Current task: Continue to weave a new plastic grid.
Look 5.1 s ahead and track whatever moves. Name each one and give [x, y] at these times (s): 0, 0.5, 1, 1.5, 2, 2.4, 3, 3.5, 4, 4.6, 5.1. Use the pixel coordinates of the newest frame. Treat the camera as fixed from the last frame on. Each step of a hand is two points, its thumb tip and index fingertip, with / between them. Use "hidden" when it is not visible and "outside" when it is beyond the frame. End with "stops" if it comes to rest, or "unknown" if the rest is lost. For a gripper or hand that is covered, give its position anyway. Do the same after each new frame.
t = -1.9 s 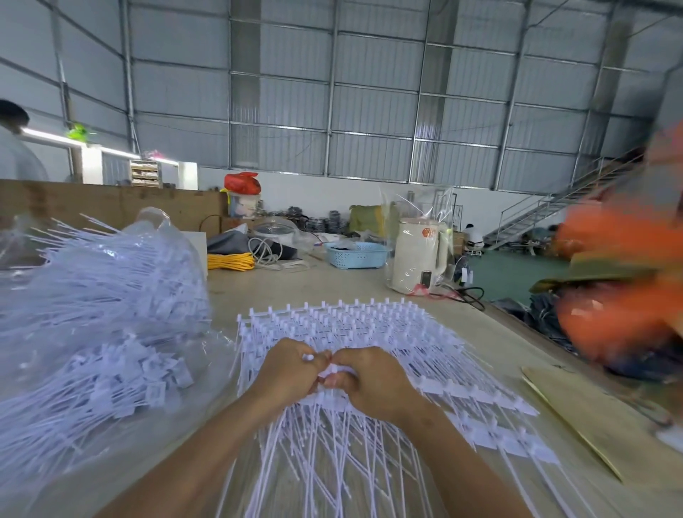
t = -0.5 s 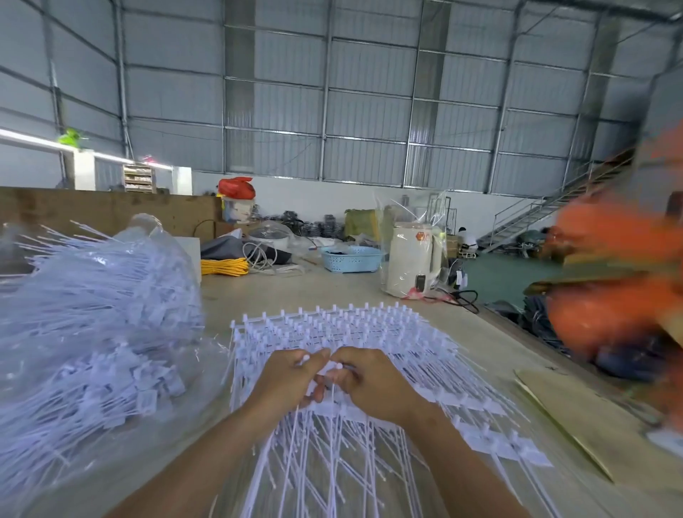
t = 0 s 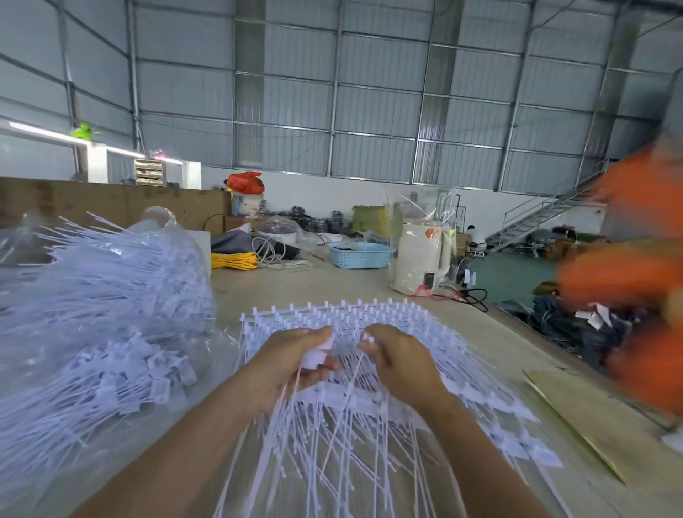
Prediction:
strip of white plastic zip seals: [438, 382] [424, 393] [419, 390] [428, 393] [441, 395] [438, 397] [436, 392] [428, 390] [425, 382] [430, 386] [420, 348]
bunch of white zip seals: [314, 358] [324, 371] [321, 363] [321, 369] [279, 290] [168, 340] [177, 363] [166, 373] [166, 373] hidden hidden
left hand: [333, 334]/[332, 348] [340, 324]/[351, 359] [352, 352]/[342, 373] [339, 347]/[333, 385] [301, 254]/[301, 287] [176, 342]/[173, 339] [176, 359]/[178, 319] [351, 346]/[344, 372] [341, 342]/[332, 368] [343, 347]/[329, 383] [332, 357]/[323, 375]
right hand: [362, 335]/[362, 340] [336, 351]/[331, 339] [350, 363]/[345, 373] [341, 365]/[339, 367] [354, 360]/[364, 371] [348, 361]/[359, 374] [347, 352]/[346, 353] [350, 355]/[341, 337] [342, 359]/[343, 365] [334, 369]/[342, 368] [359, 361]/[348, 360]

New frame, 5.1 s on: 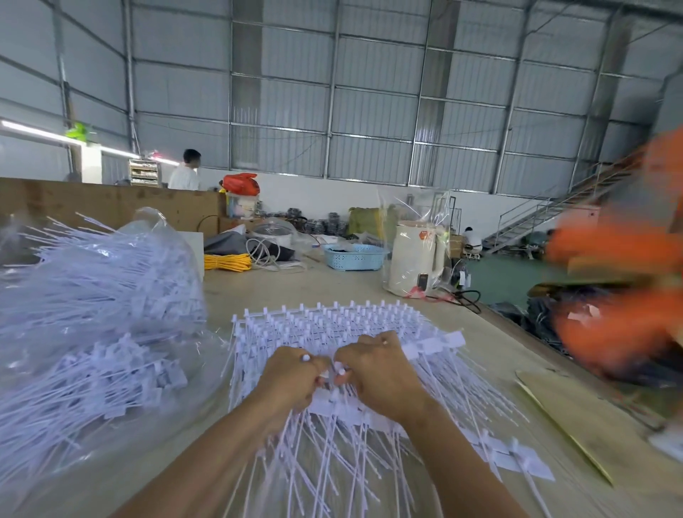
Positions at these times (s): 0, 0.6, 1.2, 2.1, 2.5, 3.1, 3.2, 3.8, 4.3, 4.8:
strip of white plastic zip seals: [411, 350] [395, 352] [373, 384] [384, 376] [415, 359] [370, 378] [370, 373] [370, 365] [389, 347] [378, 358]
bunch of white zip seals: [309, 365] [305, 386] [311, 373] [315, 370] [277, 355] [314, 366] [314, 365] [307, 367] [280, 359] [153, 299]
left hand: [323, 360]/[313, 379] [313, 373]/[319, 381] [321, 342]/[325, 371] [327, 351]/[317, 380] [300, 340]/[286, 355] [342, 342]/[344, 375] [335, 341]/[338, 368] [327, 353]/[312, 375] [294, 336]/[299, 349] [189, 288]/[164, 305]
right hand: [349, 364]/[339, 363] [353, 322]/[340, 336] [331, 361]/[321, 351] [327, 369]/[329, 371] [370, 337]/[373, 348] [337, 356]/[326, 341] [334, 356]/[329, 351] [327, 360]/[332, 356] [354, 330]/[360, 316] [343, 342]/[351, 330]

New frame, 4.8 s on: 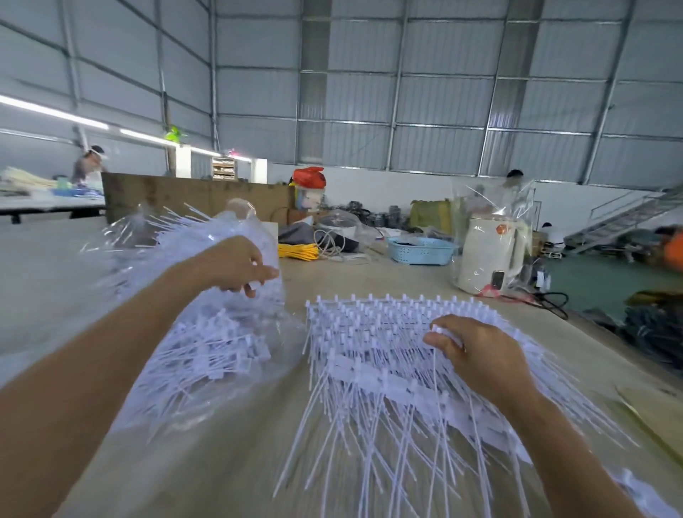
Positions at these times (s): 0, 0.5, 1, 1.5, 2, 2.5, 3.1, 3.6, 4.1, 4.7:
strip of white plastic zip seals: [459, 352] [457, 350] [442, 348] [438, 361] [497, 311] [643, 236] [426, 376] [439, 365] [426, 366] hidden
bunch of white zip seals: [254, 278] [244, 328] [246, 339] [246, 339] hidden hidden hidden hidden hidden hidden
bunch of white zip seals: hidden hidden hidden [403, 347] [389, 345] [396, 393] [409, 378] [386, 353] [422, 373] [381, 308]
left hand: [279, 271]/[258, 284] [258, 322]/[240, 312] [376, 300]/[357, 305] [418, 335]/[411, 361] [406, 325]/[394, 342] [414, 379]/[411, 398] [428, 352]/[414, 381] [404, 344]/[392, 353] [433, 336]/[444, 366] [388, 273]/[392, 305]
right hand: [423, 333]/[430, 322] [422, 335]/[426, 323] [435, 339]/[413, 317] [420, 348]/[419, 349] [489, 303]/[488, 305] [628, 225]/[615, 229] [418, 366]/[414, 375] [440, 363]/[437, 375] [419, 340]/[409, 321] [432, 338]/[431, 297]

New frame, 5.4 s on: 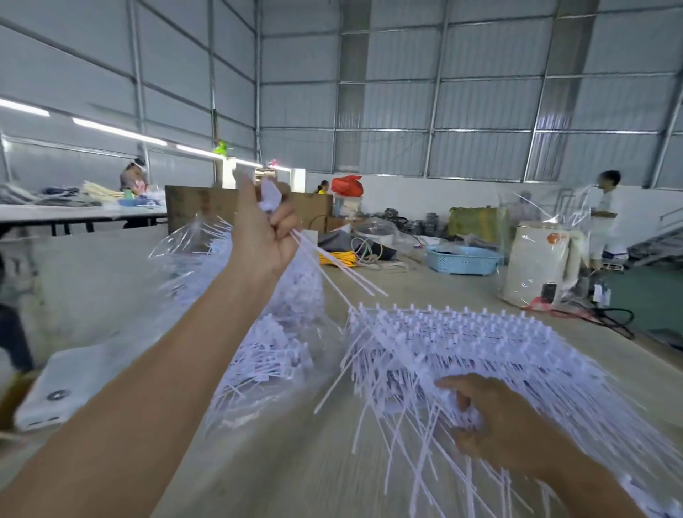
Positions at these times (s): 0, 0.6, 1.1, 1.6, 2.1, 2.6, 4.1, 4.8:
strip of white plastic zip seals: [448, 399] [453, 418] [464, 419] [502, 416] [528, 363] [555, 430] [605, 429] [596, 456]
bunch of white zip seals: [270, 198] [403, 232] [270, 346] [275, 336] [275, 336] [275, 336] hidden hidden
bunch of white zip seals: hidden hidden hidden hidden hidden hidden [411, 357] [426, 383]
left hand: [243, 171]/[269, 188] [401, 194]/[417, 226] [279, 361]/[260, 326] [390, 348]/[392, 339] [385, 314]/[388, 308] [412, 342]/[413, 346] [420, 348]/[426, 357] [449, 368]/[438, 400]
right hand: [442, 426]/[427, 374] [460, 444]/[441, 422] [463, 443]/[443, 417] [480, 392]/[466, 384] [521, 396]/[551, 396] [472, 371]/[468, 330] [455, 363]/[437, 356] [443, 392]/[450, 401]

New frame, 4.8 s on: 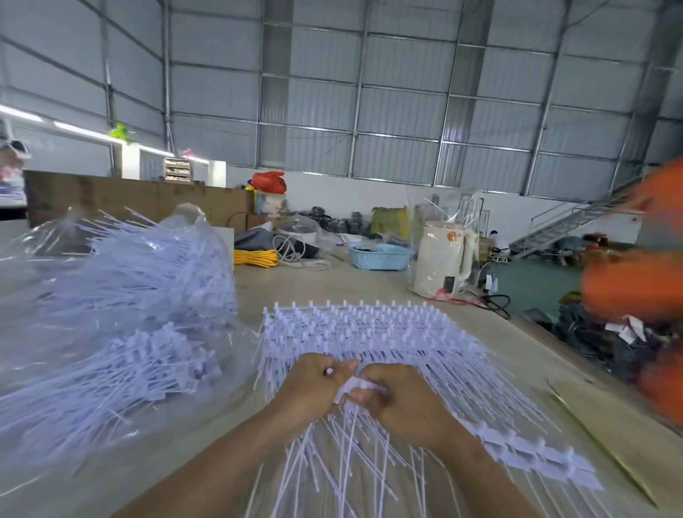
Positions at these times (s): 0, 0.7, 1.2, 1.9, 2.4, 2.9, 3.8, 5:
strip of white plastic zip seals: [457, 424] [467, 375] [465, 416] [462, 421] [442, 392] [479, 418] [485, 430] [456, 409]
bunch of white zip seals: [333, 377] [260, 345] [345, 384] [333, 378] [318, 371] [169, 281] [185, 353] [178, 356]
left hand: [355, 360]/[343, 392] [271, 320]/[267, 342] [351, 321]/[373, 379] [354, 358]/[345, 392] [351, 364]/[338, 371] [200, 300]/[162, 316] [206, 338]/[191, 326] [363, 346]/[358, 384]
right hand: [349, 383]/[356, 391] [364, 352]/[375, 370] [352, 361]/[355, 351] [356, 385]/[363, 405] [365, 372]/[357, 378] [389, 360]/[384, 357] [381, 362]/[373, 345] [358, 370]/[352, 367]

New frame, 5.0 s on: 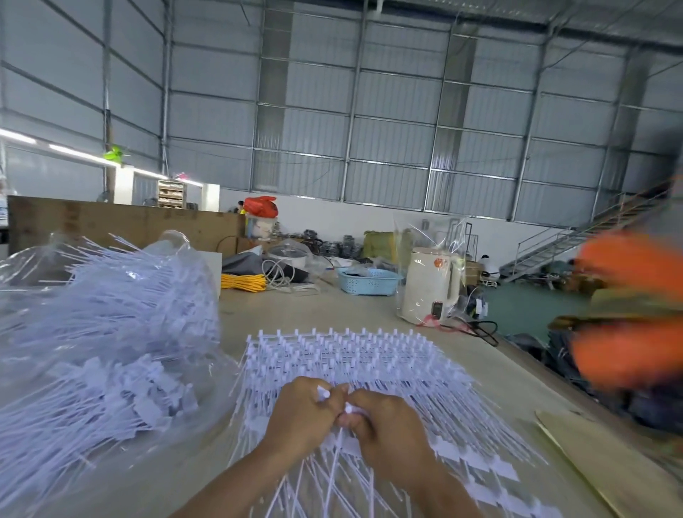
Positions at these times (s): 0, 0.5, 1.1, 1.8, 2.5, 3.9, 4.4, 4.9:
strip of white plastic zip seals: [440, 446] [454, 437] [441, 441] [441, 432] [429, 379] [411, 401] [404, 406] [427, 376]
bunch of white zip seals: [323, 394] [296, 379] [332, 398] [335, 397] [317, 397] [177, 267] [140, 373] [149, 386]
left hand: [346, 379]/[339, 420] [311, 363]/[321, 381] [369, 380]/[355, 411] [361, 395]/[354, 418] [348, 394]/[358, 399] [207, 277]/[192, 275] [168, 384]/[143, 344] [341, 488]/[347, 420]
right hand: [340, 404]/[334, 401] [365, 377]/[373, 384] [356, 407]/[340, 375] [350, 417]/[355, 417] [388, 367]/[380, 342] [379, 393]/[390, 402] [371, 396]/[381, 411] [404, 356]/[404, 384]

